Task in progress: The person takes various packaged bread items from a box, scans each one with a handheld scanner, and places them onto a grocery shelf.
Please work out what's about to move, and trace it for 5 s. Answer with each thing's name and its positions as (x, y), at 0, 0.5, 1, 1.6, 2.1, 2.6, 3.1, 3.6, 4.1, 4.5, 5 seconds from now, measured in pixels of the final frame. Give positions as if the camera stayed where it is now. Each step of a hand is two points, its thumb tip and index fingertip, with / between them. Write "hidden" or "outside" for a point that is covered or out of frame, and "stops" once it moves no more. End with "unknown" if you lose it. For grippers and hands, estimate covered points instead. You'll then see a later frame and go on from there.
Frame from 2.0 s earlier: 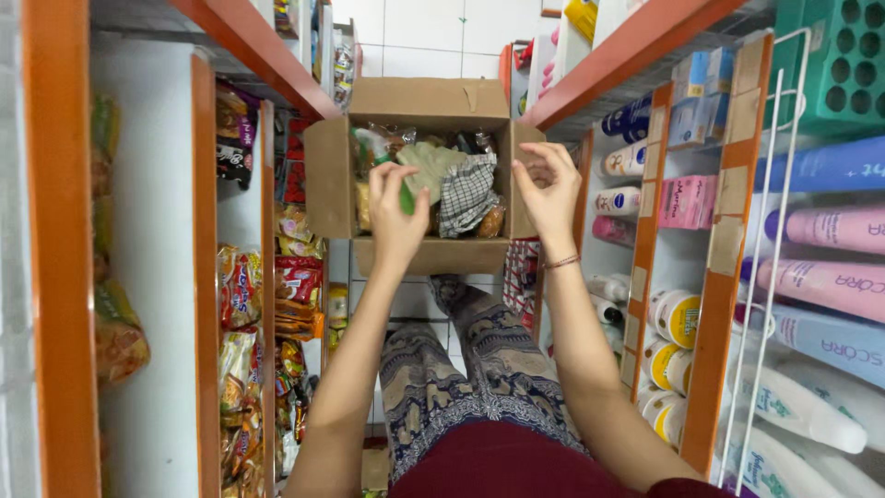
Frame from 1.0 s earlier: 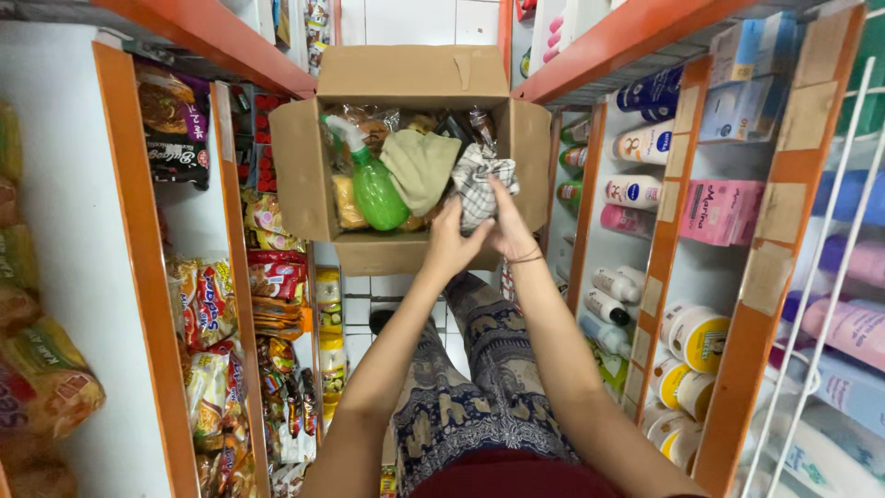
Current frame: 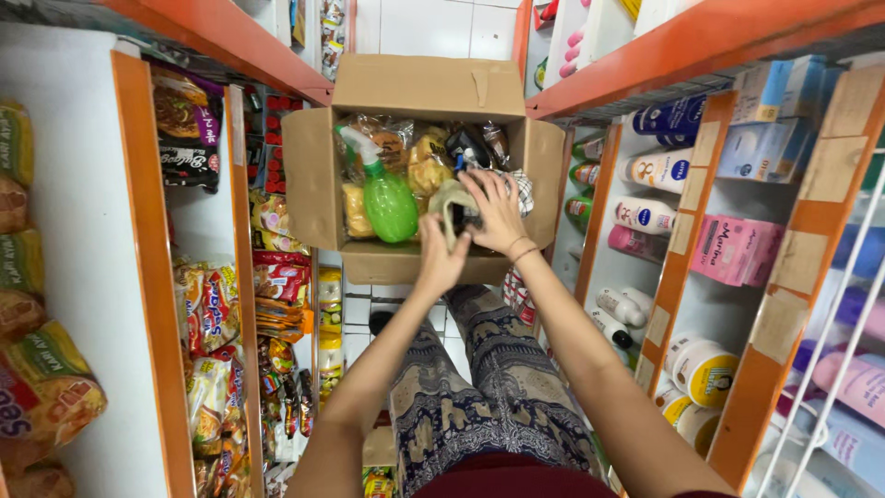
black-and-white checkered cloth: (520, 191) (494, 180) stops
pale green cloth: (451, 208) (468, 215) (471, 211) (441, 215) stops
yellow BreadMart bread pack: (430, 166) (421, 152) (414, 150) (413, 177) (401, 251) (279, 443) outside hidden hidden hidden hidden
left hand: (470, 228)/(443, 211) (424, 170)/(423, 172) (429, 178)/(430, 177) (371, 202)/(375, 197) (372, 311)/(275, 242) outside outside unknown
right hand: (473, 226)/(463, 180) (476, 217)/(483, 205) (483, 206)/(493, 195) (478, 179)/(480, 150) (443, 246)/(456, 166) (394, 419)/(361, 266) outside unknown

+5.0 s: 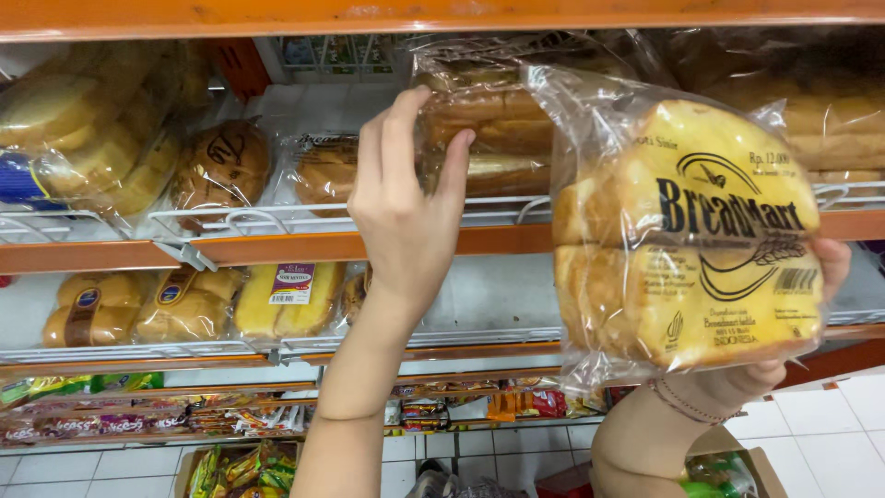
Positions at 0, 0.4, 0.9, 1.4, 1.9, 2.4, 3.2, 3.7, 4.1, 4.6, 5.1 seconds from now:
green spray bottle: (708, 484) (708, 484) (708, 484) (708, 484) (708, 484) (708, 484) (708, 484) (708, 484) (717, 497) outside (694, 497)
yellow BreadMart bread pack: (691, 232) (607, 211) (557, 146) (573, 103) (549, 116) (607, 225) stops
left hand: (460, 132)/(419, 97) (381, 268)/(359, 176) (509, 243)/(451, 189) (516, 171)/(458, 118) (479, 165)/(454, 129) (447, 188)/(416, 152) (636, 326)/(635, 306) (814, 482)/(843, 453) outside/(789, 472) (769, 497)/(749, 460) (762, 493)/(747, 461)
right hand: (761, 344)/(808, 237) (681, 302)/(722, 206) (606, 221)/(679, 125) (628, 146)/(707, 111) (612, 155)/(662, 132) (573, 168)/(625, 139) (683, 283)/(738, 271) outside outside outside (757, 478)/(782, 482)

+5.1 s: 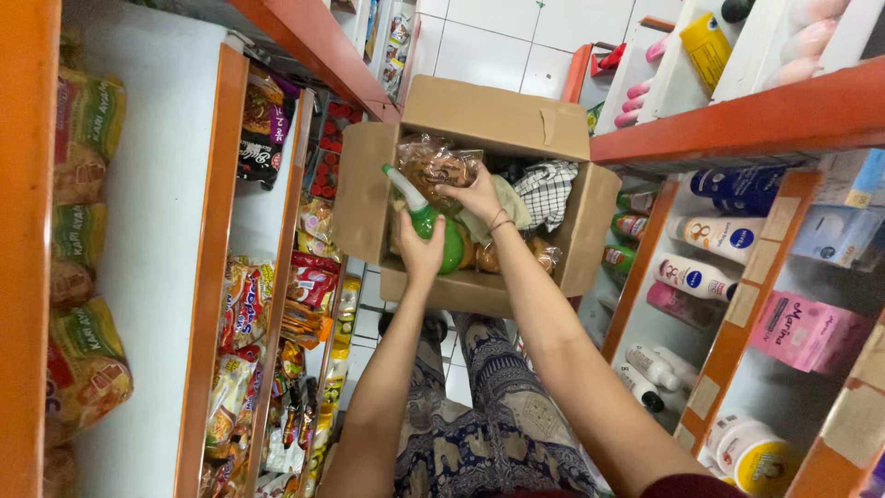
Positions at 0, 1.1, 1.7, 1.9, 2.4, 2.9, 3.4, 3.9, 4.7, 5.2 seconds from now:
green spray bottle: (436, 235) (476, 258) stops
round Breadmart bun in clear wrapper: (448, 172) (360, 457) outside outside hidden hidden hidden hidden hidden hidden
left hand: (441, 216)/(415, 200) (283, 391)/(309, 381) outside outside unknown
right hand: (439, 187)/(457, 161) (445, 405)/(438, 311) outside outside unknown

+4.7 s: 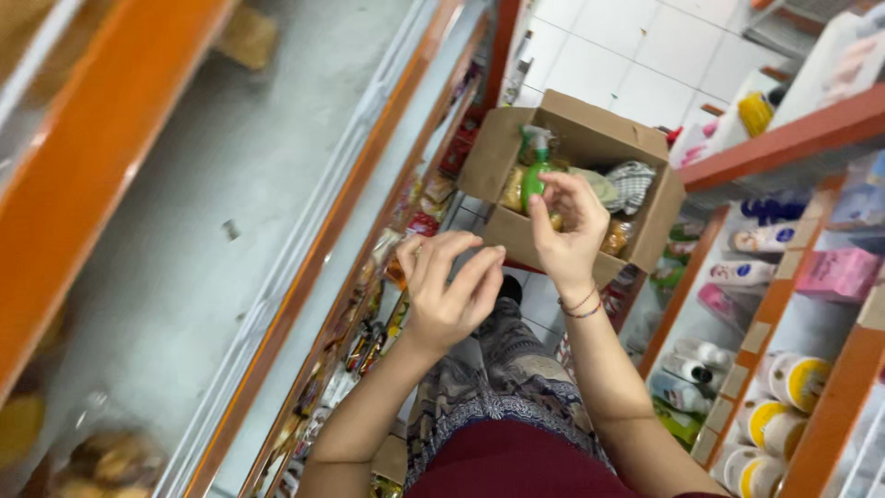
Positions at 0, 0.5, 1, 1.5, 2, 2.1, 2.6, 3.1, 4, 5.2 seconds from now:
pale green cloth: (596, 187) (596, 187) (596, 187) (596, 187) (596, 187) (596, 187) (589, 171) (731, 110) (694, 153) outside
round Breadmart bun in clear wrapper: hidden (553, 131) (561, 158) (597, 141) (637, 172) (642, 180) (685, 189) (691, 173) (707, 119) hidden
left hand: (493, 258)/(494, 250) (570, 180)/(571, 163) (534, 141)/(532, 142) (570, 151)/(570, 146) (606, 167)/(605, 172) (605, 168)/(607, 177) (589, 191)/(593, 171) (696, 179)/(695, 113) (617, 242)/(644, 202) (698, 218)/(720, 169)
right hand: (534, 194)/(540, 178) (610, 183)/(614, 173) (593, 178)/(594, 168) (594, 174)/(614, 155) (661, 175)/(645, 167) (668, 181)/(648, 171) (704, 194)/(694, 181) (662, 189)/(652, 170) (786, 112)/(749, 74) (753, 124)/(699, 106)

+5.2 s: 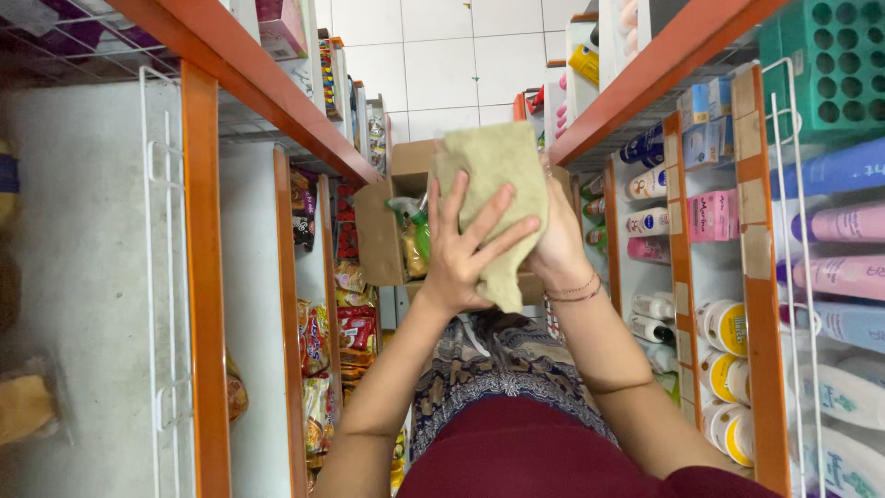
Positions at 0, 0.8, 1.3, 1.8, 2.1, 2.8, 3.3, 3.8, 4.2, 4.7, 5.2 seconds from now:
black-and-white checkered cloth: (520, 169) (520, 169) (516, 170) (581, 147) (556, 191) (481, 209) (461, 196) (520, 225) (504, 175) (464, 159) (492, 203)
pale green cloth: (492, 201) (502, 221) (514, 252) stops
round Breadmart bun in clear wrapper: hidden (630, 165) (625, 172) (598, 190) (573, 157) (549, 178) (536, 171) (532, 176) (542, 188) (554, 201) (602, 178)
left hand: (532, 285)/(532, 221) (525, 250)/(511, 209) (524, 191)/(503, 170) (604, 213)/(586, 145) (572, 244)/(581, 220) (490, 240)/(453, 199) (527, 229)/(499, 211) (570, 276)/(569, 239) (551, 223)/(534, 190) (448, 132)/(449, 125) (523, 225)/(499, 199)
right hand: (542, 159)/(494, 152) (705, 151)/(670, 124) (693, 155)/(658, 134) (627, 165)/(590, 163) (633, 151)/(584, 141) (639, 158)/(570, 127) (582, 150)/(565, 138) (579, 164)/(539, 157) (558, 185)/(528, 179) (601, 176)/(558, 172) (665, 157)/(626, 139)

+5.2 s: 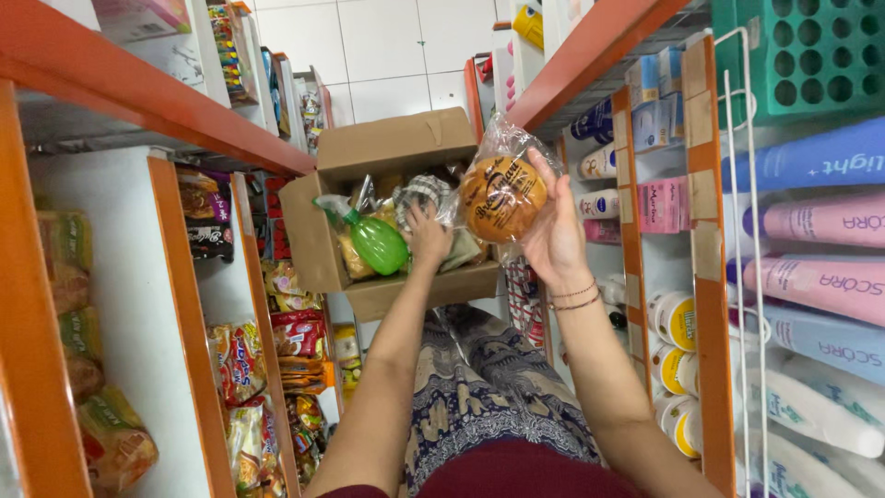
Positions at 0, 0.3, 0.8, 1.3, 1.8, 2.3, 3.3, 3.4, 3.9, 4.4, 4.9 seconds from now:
black-and-white checkered cloth: (425, 201) (429, 224) stops
round Breadmart bun in clear wrapper: (503, 198) (504, 197) (370, 288) outside outside outside hidden hidden hidden hidden hidden
left hand: (453, 227)/(427, 200) (442, 206)/(440, 195) (277, 312)/(302, 294) outside outside outside unknown
right hand: (566, 176)/(528, 152) (568, 183)/(536, 154) (445, 231)/(424, 229) (200, 397)/(226, 389) outside outside outside outside outside outside outside

